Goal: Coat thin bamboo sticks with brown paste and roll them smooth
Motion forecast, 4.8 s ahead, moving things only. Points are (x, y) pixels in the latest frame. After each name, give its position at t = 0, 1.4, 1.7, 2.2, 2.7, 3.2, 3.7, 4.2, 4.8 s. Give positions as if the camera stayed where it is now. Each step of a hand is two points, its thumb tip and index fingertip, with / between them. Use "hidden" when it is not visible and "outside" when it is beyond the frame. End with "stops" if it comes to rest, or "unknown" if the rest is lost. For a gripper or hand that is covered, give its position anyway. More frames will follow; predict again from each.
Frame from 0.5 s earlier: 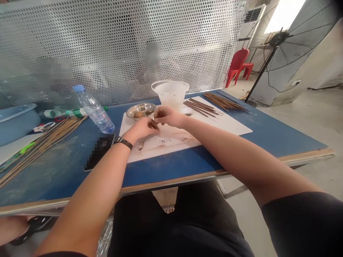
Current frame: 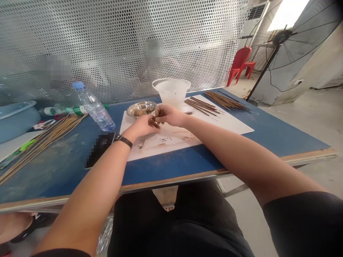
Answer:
left hand: (160, 132)/(160, 124) (160, 133)/(160, 131) (160, 133)/(160, 131) (160, 133)/(160, 131) (161, 134)/(160, 130) (161, 134)/(160, 130) (162, 125)/(157, 127) (161, 123)/(156, 126) (160, 121)/(157, 123)
right hand: (155, 121)/(158, 116) (156, 121)/(158, 118) (157, 121)/(159, 118) (157, 122)/(158, 118) (156, 122)/(157, 118) (156, 121)/(158, 117) (154, 118)/(157, 115) (155, 114)/(158, 114) (154, 116)/(157, 112)

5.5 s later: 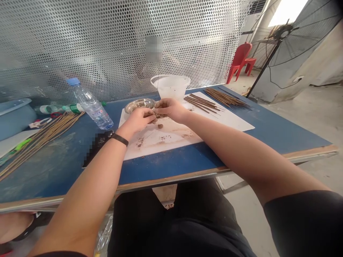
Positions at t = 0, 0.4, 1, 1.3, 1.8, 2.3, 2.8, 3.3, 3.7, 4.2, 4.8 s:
left hand: (159, 117)/(156, 119) (160, 116)/(155, 119) (161, 117)/(156, 119) (160, 117)/(156, 120) (160, 119)/(157, 118) (160, 117)/(156, 121) (158, 116)/(155, 120) (160, 117)/(157, 121) (158, 115)/(156, 119) (154, 110)/(152, 115) (156, 111)/(155, 116)
right hand: (152, 112)/(157, 109) (153, 112)/(156, 108) (153, 113)/(156, 109) (154, 112)/(156, 110) (155, 107)/(158, 110) (155, 109)/(158, 112) (155, 110)/(157, 112) (155, 112)/(158, 114) (158, 113)/(161, 114) (161, 128)/(160, 127) (156, 124)/(155, 125)

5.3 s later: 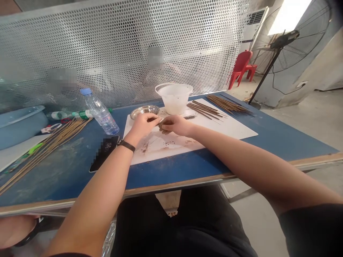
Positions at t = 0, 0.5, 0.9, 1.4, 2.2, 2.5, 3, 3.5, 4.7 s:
thin bamboo stick: hidden hidden hidden hidden (158, 130) (159, 131) (168, 133) (164, 128) (159, 136)
left hand: (161, 119)/(161, 122) (159, 113)/(158, 116) (165, 119)/(162, 121) (159, 114)/(158, 111) (158, 134)/(157, 134) (165, 134)/(164, 125) (182, 149)/(171, 144) (175, 138)/(167, 125) (179, 151)/(165, 133)
right hand: (161, 127)/(160, 128) (161, 130)/(161, 131) (162, 124)/(161, 124) (172, 125)/(171, 125) (161, 133)/(161, 131) (170, 117)/(170, 119) (171, 115)/(177, 120) (173, 131)/(173, 132) (182, 122)/(174, 122)

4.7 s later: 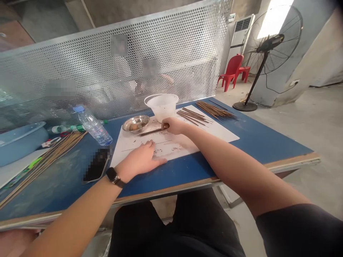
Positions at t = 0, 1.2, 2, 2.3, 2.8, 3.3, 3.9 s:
left hand: (166, 159)/(155, 142) (169, 157)/(156, 142) (169, 152)/(158, 136) (171, 169)/(158, 149) (168, 149)/(156, 135) (170, 162)/(155, 143) (172, 166)/(158, 146)
right hand: (171, 130)/(163, 131) (159, 134)/(162, 133) (158, 131)/(163, 134) (158, 131)/(164, 135) (157, 131)/(163, 134) stops

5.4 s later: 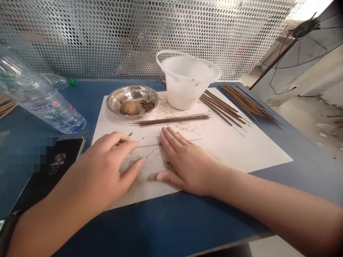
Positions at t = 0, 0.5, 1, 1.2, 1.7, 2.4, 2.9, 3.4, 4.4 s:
thin bamboo stick: (160, 144) (157, 147) (158, 144) (163, 157) (163, 155) (158, 154) (160, 158) stops
left hand: (142, 161)/(141, 148) (141, 158)/(140, 148) (139, 154)/(137, 140) (139, 155)/(138, 140) (141, 159)/(138, 142) (142, 158)/(138, 139) (144, 158)/(138, 140) (142, 158)/(139, 141) (141, 152)/(139, 151)
right hand: (153, 183)/(159, 140) (150, 194)/(154, 143) (147, 174)/(153, 134) (149, 220)/(158, 155) (149, 209)/(158, 150) (146, 197)/(155, 147) (146, 209)/(157, 152) (147, 211)/(156, 153) (145, 210)/(154, 153)

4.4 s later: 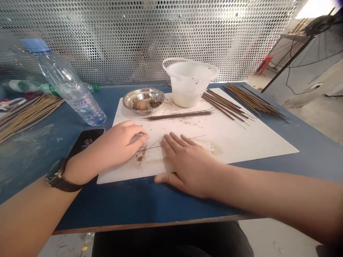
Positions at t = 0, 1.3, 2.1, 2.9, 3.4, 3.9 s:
thin bamboo stick: (165, 144) (165, 139) (169, 147) (168, 153) (166, 146) (166, 147)
left hand: (149, 137)/(147, 139) (151, 139)/(146, 135) (150, 142)/(146, 136) stops
right hand: (151, 180)/(160, 141) (156, 176)/(154, 135) (161, 175)/(166, 136) (155, 192)/(159, 147) (161, 192)/(162, 146) (158, 200)/(161, 150)

